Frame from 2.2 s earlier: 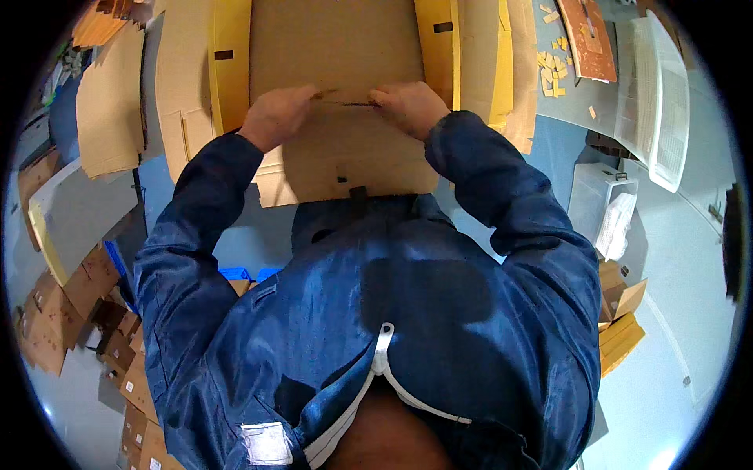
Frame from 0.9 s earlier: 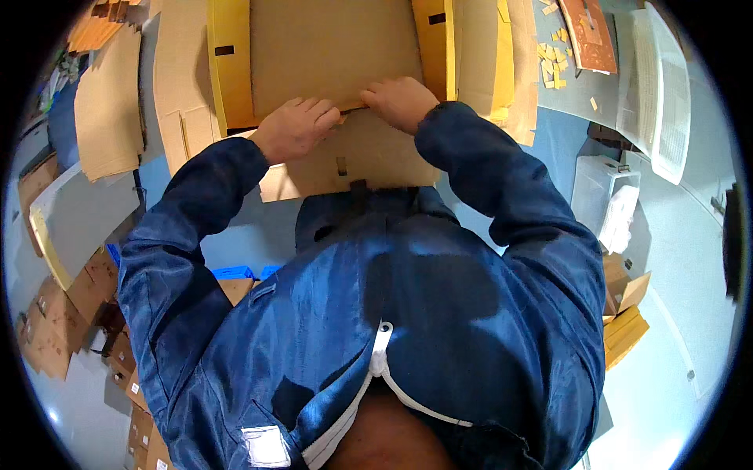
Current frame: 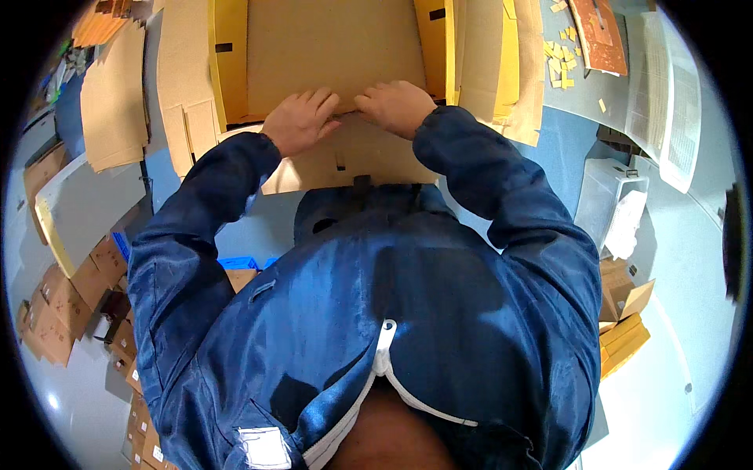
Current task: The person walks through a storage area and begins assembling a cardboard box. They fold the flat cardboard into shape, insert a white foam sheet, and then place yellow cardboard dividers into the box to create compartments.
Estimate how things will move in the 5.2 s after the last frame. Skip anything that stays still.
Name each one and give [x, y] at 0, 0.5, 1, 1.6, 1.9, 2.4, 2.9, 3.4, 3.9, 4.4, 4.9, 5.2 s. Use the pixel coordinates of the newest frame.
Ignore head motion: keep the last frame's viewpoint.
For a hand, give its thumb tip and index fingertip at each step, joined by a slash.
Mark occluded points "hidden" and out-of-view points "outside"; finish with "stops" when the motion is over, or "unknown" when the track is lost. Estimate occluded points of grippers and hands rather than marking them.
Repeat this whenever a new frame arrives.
yellow cardboard box tray: [335, 61] [332, 57] [327, 65] [325, 59] [326, 53] [319, 39] [324, 53] [323, 53] [322, 50] [323, 51] [310, 38] [313, 34]
left hand: [333, 120]/[333, 100] [321, 96]/[327, 77] [337, 109]/[353, 89] [338, 110]/[356, 98] [340, 107]/[355, 104] [263, 131]/[259, 105] [291, 132]/[297, 114] [282, 136]/[288, 127] [288, 135]/[294, 124] [281, 160]/[298, 140] [297, 84]/[290, 79] [275, 62]/[275, 55]
right hand: [367, 114]/[371, 106] [379, 88]/[371, 81] [377, 133]/[354, 116] [397, 169]/[379, 151] [398, 109]/[389, 96] [395, 80]/[393, 79] [398, 116]/[385, 100] [418, 122]/[401, 107] [403, 116]/[387, 102] [418, 135]/[407, 125] [380, 67]/[378, 63] [379, 72]/[376, 68]

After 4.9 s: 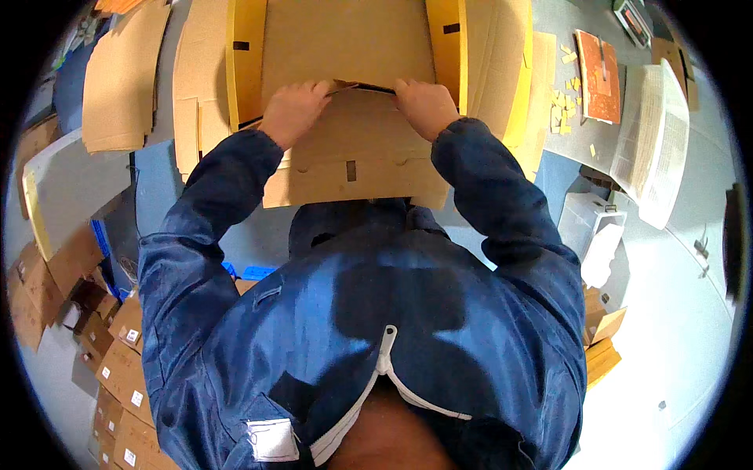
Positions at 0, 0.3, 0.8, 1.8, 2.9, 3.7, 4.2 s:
yellow cardboard box tray: [347, 56] [353, 53] [356, 52] [354, 65] [365, 58] [336, 36] [378, 56]
left hand: [325, 99]/[320, 92] [314, 73]/[312, 66] [341, 110]/[344, 99] [355, 112]/[370, 101] [315, 149]/[320, 116] [390, 155]/[401, 117] [207, 45]/[234, 23]
right hand: [408, 97]/[406, 93] [405, 102]/[402, 97] [401, 103]/[398, 97] [390, 183]/[378, 162] [453, 123]/[449, 105] [495, 53]/[489, 33] [427, 135]/[418, 125]

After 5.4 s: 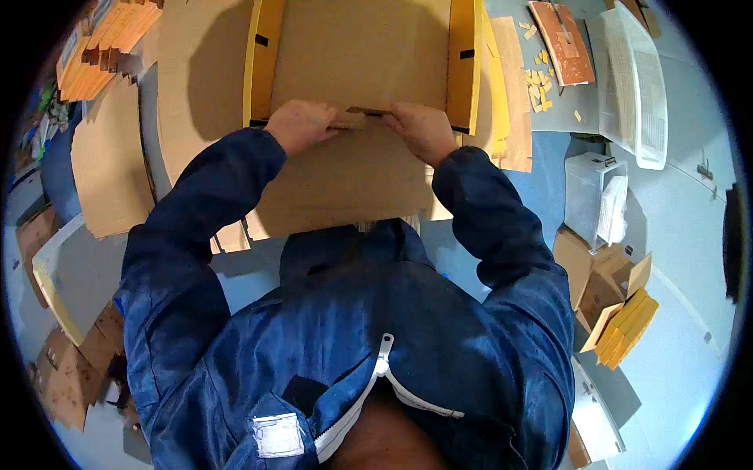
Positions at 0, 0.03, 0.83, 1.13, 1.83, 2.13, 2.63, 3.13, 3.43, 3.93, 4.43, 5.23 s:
yellow cardboard box tray: [360, 61] [359, 63] [358, 91] [361, 86] [369, 67] [364, 62] [366, 51] [365, 35] [365, 31] [376, 51] [355, 91] [343, 114]
left hand: [332, 131]/[323, 120] [333, 132]/[322, 121] [366, 131]/[369, 122] [366, 125]/[368, 118] [393, 101]/[386, 97] [394, 101]/[388, 96] [393, 102]/[387, 100] [381, 104]/[377, 97] [392, 109]/[386, 102] [378, 114]/[370, 112] [359, 127]/[355, 122] [377, 192]/[386, 183]
right hand: [394, 122]/[390, 114] [393, 122]/[388, 114] [380, 209]/[365, 185] [375, 206]/[360, 183] [414, 176]/[409, 164] [413, 163]/[409, 152] [402, 152]/[414, 150] [384, 161]/[393, 161] [408, 157]/[416, 158] [462, 170]/[452, 149] [429, 183]/[414, 164] [406, 210]/[400, 203]

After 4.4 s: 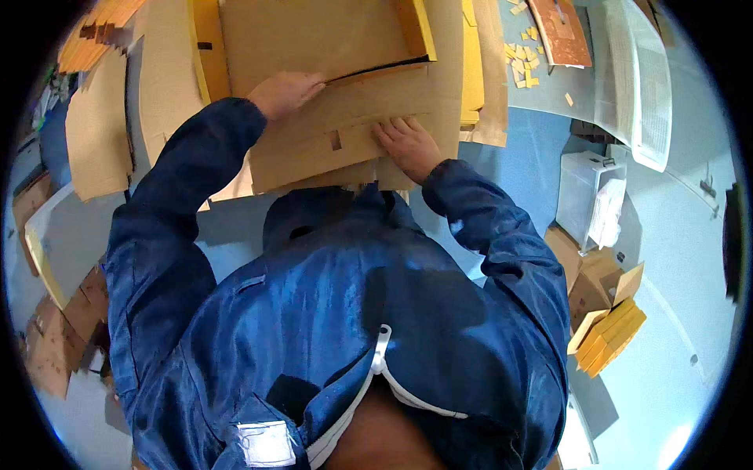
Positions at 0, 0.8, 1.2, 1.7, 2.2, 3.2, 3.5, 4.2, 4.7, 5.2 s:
yellow cardboard box tray: [312, 49] [304, 70] [297, 56] [292, 37] [304, 27] [333, 54] [340, 53] [298, 49] [262, 187] [262, 187]
white liner sheet with brown back: [98, 127] [98, 127] [98, 127] [98, 127] [98, 127] [98, 127] [99, 125] [40, 131] hidden hidden
left hand: [320, 87]/[319, 83] [331, 152]/[345, 145] [254, 149]/[254, 125] [265, 163]/[269, 137] [249, 155]/[256, 145] [140, 121]/[123, 119] [143, 114]/[122, 111] [39, 185]/[34, 180] [70, 142]/[68, 117] [139, 28]/[154, 18]
right hand: [392, 148]/[376, 127] [359, 173]/[355, 165] [345, 107]/[349, 101] [401, 107]/[388, 89] [391, 122]/[392, 116] [430, 94]/[430, 60] [428, 98]/[431, 66] [371, 83]/[384, 37] outside outside

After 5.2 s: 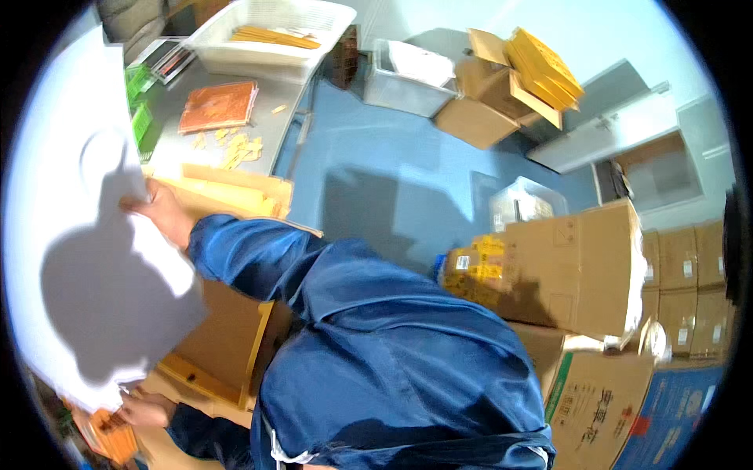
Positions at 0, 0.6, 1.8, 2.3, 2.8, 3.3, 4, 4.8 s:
yellow cardboard box tray: [221, 341] [221, 341] [221, 341] [221, 341] [221, 341] [221, 341] [221, 341] [181, 311]
white liner sheet with brown back: [94, 229] [131, 242] [164, 272] [166, 294] [194, 296] [208, 305] [218, 305] [197, 301]
left hand: [124, 381]/[124, 373] [107, 349]/[95, 348] [204, 370]/[197, 368] [97, 321]/[80, 319] [112, 306]/[108, 305] [125, 309]/[127, 316] [172, 308]/[152, 303] [210, 381]/[213, 379]
right hand: [129, 204]/[131, 195] [178, 187]/[169, 167] [238, 209]/[232, 208] [212, 226]/[221, 221] [151, 204]/[151, 190] [161, 218]/[166, 207] [187, 271]/[173, 249] [248, 123]/[243, 111]

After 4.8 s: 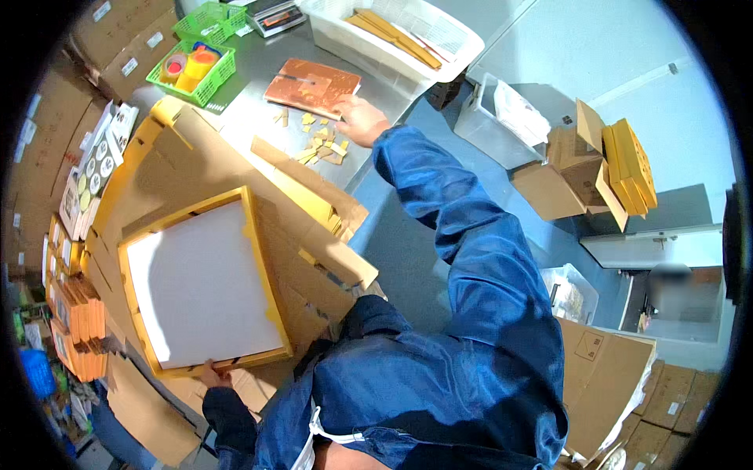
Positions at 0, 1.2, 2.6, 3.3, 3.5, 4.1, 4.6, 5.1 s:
yellow cardboard box tray: [202, 282] [239, 284] [239, 246] stops
yellow cardboard divider strip: hidden [383, 45] [310, 149] [308, 152] [311, 134] [309, 140] [303, 110] [312, 113]
left hand: [207, 356]/[210, 354] [281, 339]/[293, 326] [280, 141]/[269, 139] [277, 135]/[276, 137] [317, 140]/[313, 142] [262, 138]/[264, 138] [294, 118]/[299, 115] [298, 109]/[298, 104]
right hand: [339, 127]/[338, 111] [377, 69]/[383, 64] [335, 148]/[324, 148] [333, 151]/[323, 148] [328, 138]/[317, 133] [342, 133]/[324, 125] [314, 129]/[303, 89] [331, 121]/[319, 107]

